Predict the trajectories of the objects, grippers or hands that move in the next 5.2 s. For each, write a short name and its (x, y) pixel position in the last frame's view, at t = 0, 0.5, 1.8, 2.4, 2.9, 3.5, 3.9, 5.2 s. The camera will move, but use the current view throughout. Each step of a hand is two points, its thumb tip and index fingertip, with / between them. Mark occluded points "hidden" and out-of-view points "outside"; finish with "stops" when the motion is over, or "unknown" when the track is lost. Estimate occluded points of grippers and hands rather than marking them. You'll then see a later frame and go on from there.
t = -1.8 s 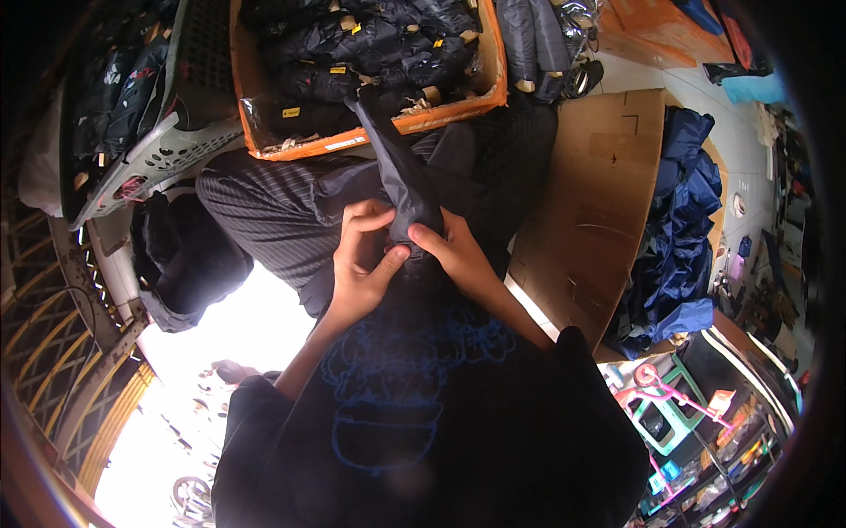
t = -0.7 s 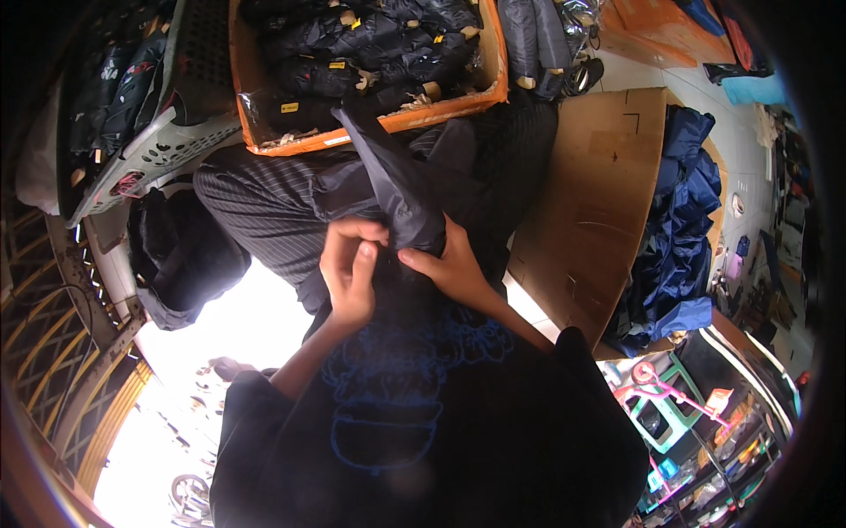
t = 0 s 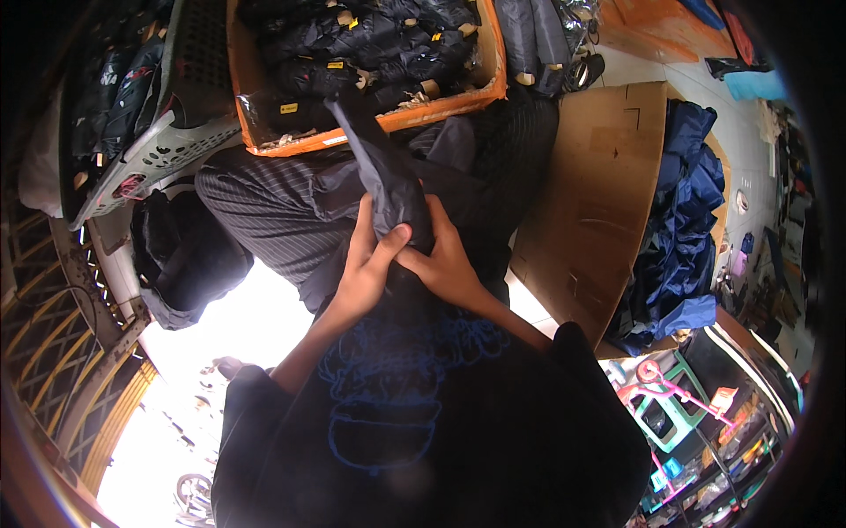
dark grey umbrella sleeve: (383, 174) (363, 184) (362, 192) (358, 199) (349, 185) (356, 195) (356, 184) (344, 160)
folded black umbrella: (407, 257) (400, 259) (398, 261) (397, 265) (392, 258) (394, 259) (388, 249) (369, 191)
left hand: (403, 225)/(394, 184) (385, 217)/(394, 186) (371, 228)/(417, 204) (393, 252)/(410, 222) (373, 215)/(385, 199) (404, 243)/(408, 224) (386, 224)/(400, 207) (411, 219)/(396, 176)
right hand: (394, 246)/(402, 205) (381, 263)/(389, 201) (392, 259)/(395, 208) (403, 274)/(392, 226) (387, 267)/(401, 238) (403, 261)/(400, 236) (405, 255)/(392, 220) (402, 218)/(387, 186)

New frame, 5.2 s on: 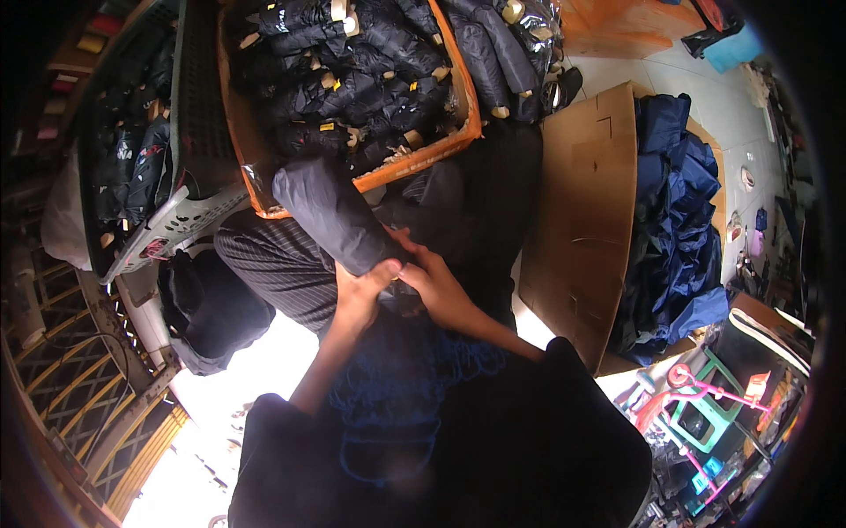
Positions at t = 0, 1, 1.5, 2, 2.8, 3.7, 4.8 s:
dark grey umbrella sleeve: (338, 218) (348, 177) (304, 157) (326, 149) (417, 141) (556, 87) hidden
folded black umbrella: (364, 243) (358, 191) (316, 168) (334, 157) (419, 146) (554, 91) hidden
dark grey umbrella sleeve: hidden hidden hidden hidden hidden (440, 196) (430, 219)
left hand: (398, 265)/(385, 227) (406, 219)/(399, 187) (336, 178)/(349, 150) (383, 205)/(391, 163) (438, 166)/(434, 142) (410, 235)/(412, 223) (402, 214)/(400, 200)
right hand: (395, 264)/(382, 236) (393, 249)/(392, 203) (383, 236)/(373, 228) (387, 225)/(378, 211) (441, 193)/(441, 153) (555, 106)/(545, 109) (450, 209)/(446, 198)

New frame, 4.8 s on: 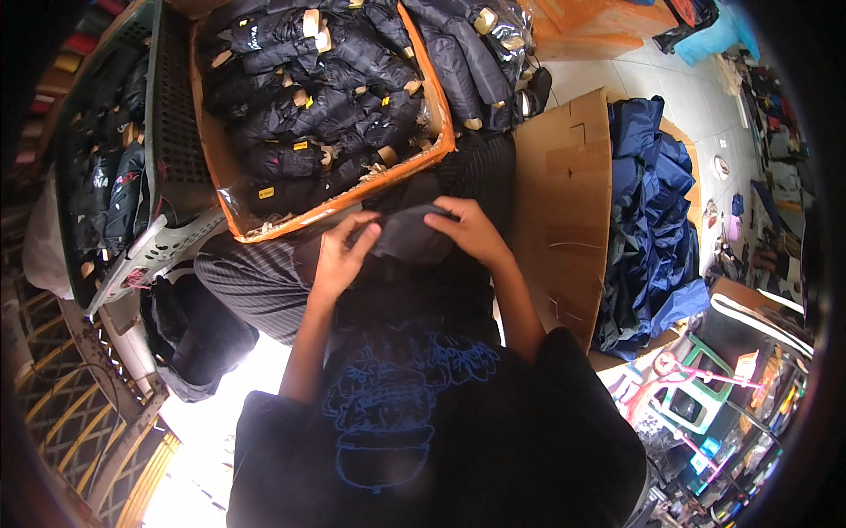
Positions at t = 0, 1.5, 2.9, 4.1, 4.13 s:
dark grey umbrella sleeve: (407, 235) (282, 184) (311, 211) (319, 221) (319, 220)
folded black umbrella: hidden (481, 120) (410, 267) stops
left hand: (379, 232)/(376, 218) (292, 218)/(264, 192) (327, 232)/(324, 224) (361, 248)/(364, 234) (360, 247)/(363, 234)
right hand: (426, 223)/(421, 213) (526, 83)/(466, 69) (420, 213)/(373, 229) (388, 280)/(385, 215) (388, 279)/(386, 215)

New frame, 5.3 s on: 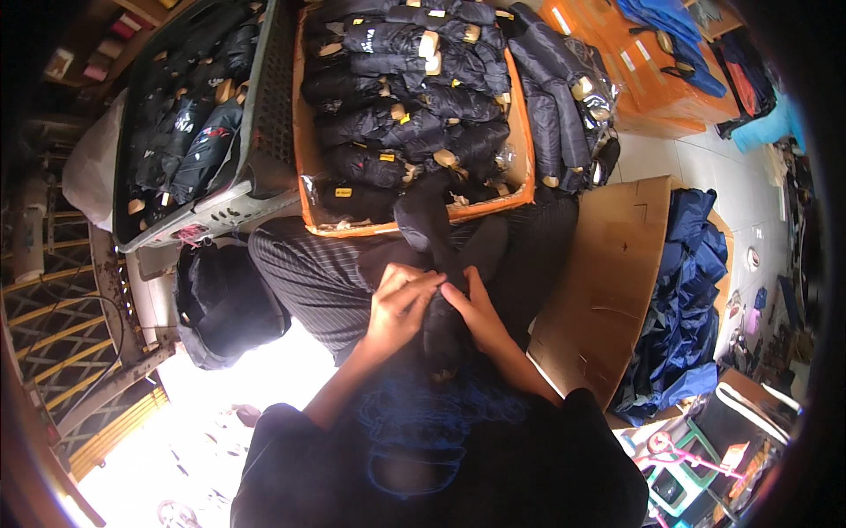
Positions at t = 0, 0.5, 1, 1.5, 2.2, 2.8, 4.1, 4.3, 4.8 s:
dark grey umbrella sleeve: (428, 227) (433, 225) (430, 242) (443, 239) (441, 244) (439, 250) (389, 252) (389, 252) (395, 260)
folded black umbrella: (446, 327) (449, 318) (450, 324) (453, 321) (450, 323) (453, 330) (426, 329) (424, 330) (431, 339)
left hand: (433, 289)/(439, 274) (435, 284)/(427, 263) (437, 300)/(432, 294) (432, 297)/(440, 271) (426, 284)/(424, 279) (445, 307)/(436, 297) (411, 299)/(429, 273) (394, 293)/(424, 275) (419, 315)/(432, 298)
right hand: (446, 281)/(450, 281) (454, 276)/(448, 262) (450, 292)/(452, 272) (451, 297)/(454, 273) (451, 294)/(454, 271) (459, 290)/(458, 281) (440, 324)/(449, 314) (435, 336)/(440, 316) (438, 354)/(436, 319)

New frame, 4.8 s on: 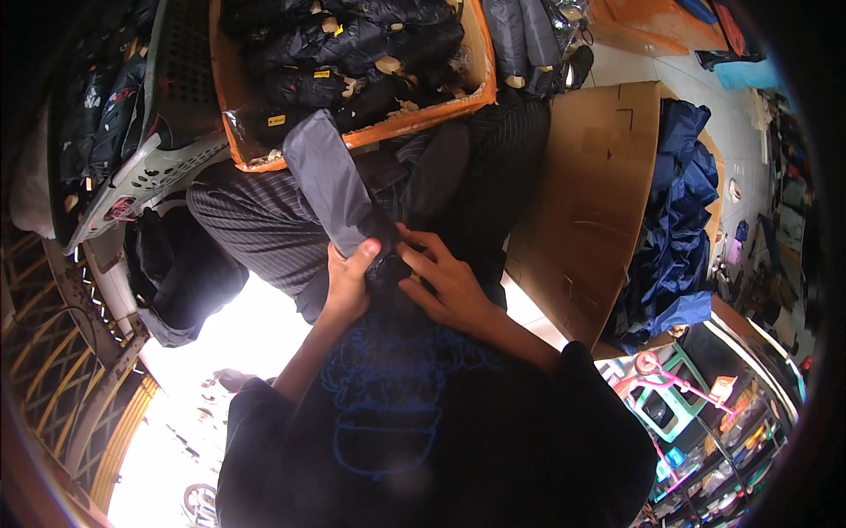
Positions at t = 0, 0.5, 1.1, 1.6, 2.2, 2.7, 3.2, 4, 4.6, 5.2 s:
dark grey umbrella sleeve: (336, 185) (360, 176) (370, 188) (375, 197) (360, 165) (352, 150) (343, 158) (372, 136) (359, 127) (597, 52)
folded black umbrella: (390, 271) (400, 271) (403, 273) (405, 278) (399, 241) (381, 206) (368, 194) (381, 153) (368, 137) (594, 56)
left hand: (369, 245)/(386, 222) (387, 238)/(403, 224) (406, 246)/(407, 231) (399, 256)/(404, 240) (371, 219)/(388, 171) (402, 209)/(405, 168) (390, 208)/(396, 170) (433, 213)/(428, 164) (406, 171)/(402, 151) (407, 192)/(409, 174)
right hand: (401, 287)/(393, 247) (418, 294)/(417, 253) (413, 291)/(405, 257) (422, 300)/(408, 265) (417, 237)/(389, 226) (396, 231)/(386, 228) (392, 223)/(384, 206) (395, 212)/(392, 200) (386, 211)/(375, 199) (579, 88)/(559, 85)

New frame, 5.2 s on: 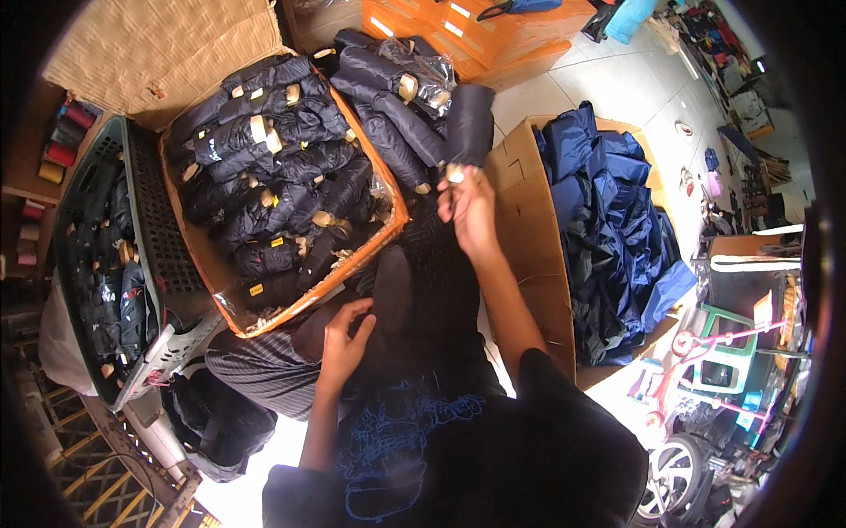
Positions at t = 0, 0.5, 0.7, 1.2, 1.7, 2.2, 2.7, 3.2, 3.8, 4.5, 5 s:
dark grey umbrella sleeve: (317, 335) (317, 335) (317, 335) (318, 335) (284, 353) (277, 357) (265, 358) (273, 348) (276, 332) (285, 327) (285, 313)
folded black umbrella: (346, 189) (346, 189) (346, 189) (346, 189) (360, 190) (350, 190) (396, 307) (346, 390) (361, 353) (366, 348) (367, 354)
left hand: (371, 318)/(368, 303) (363, 349)/(359, 327) (342, 342)/(340, 325) (315, 354)/(320, 347) (346, 373)/(327, 360) (335, 375)/(318, 359) (307, 373)/(301, 368) (306, 365)/(301, 360) (313, 342)/(307, 338) (337, 343)/(326, 331) (341, 347)/(338, 341)
right hand: (470, 168)/(453, 174) (487, 122)/(469, 137) (476, 144)/(464, 155) (352, 204)/(331, 202) (333, 190)/(356, 145) (373, 163)/(345, 148) (424, 256)/(367, 280) (367, 379)/(312, 358) (354, 364)/(341, 304) (357, 358)/(357, 299) (353, 363)/(344, 312)

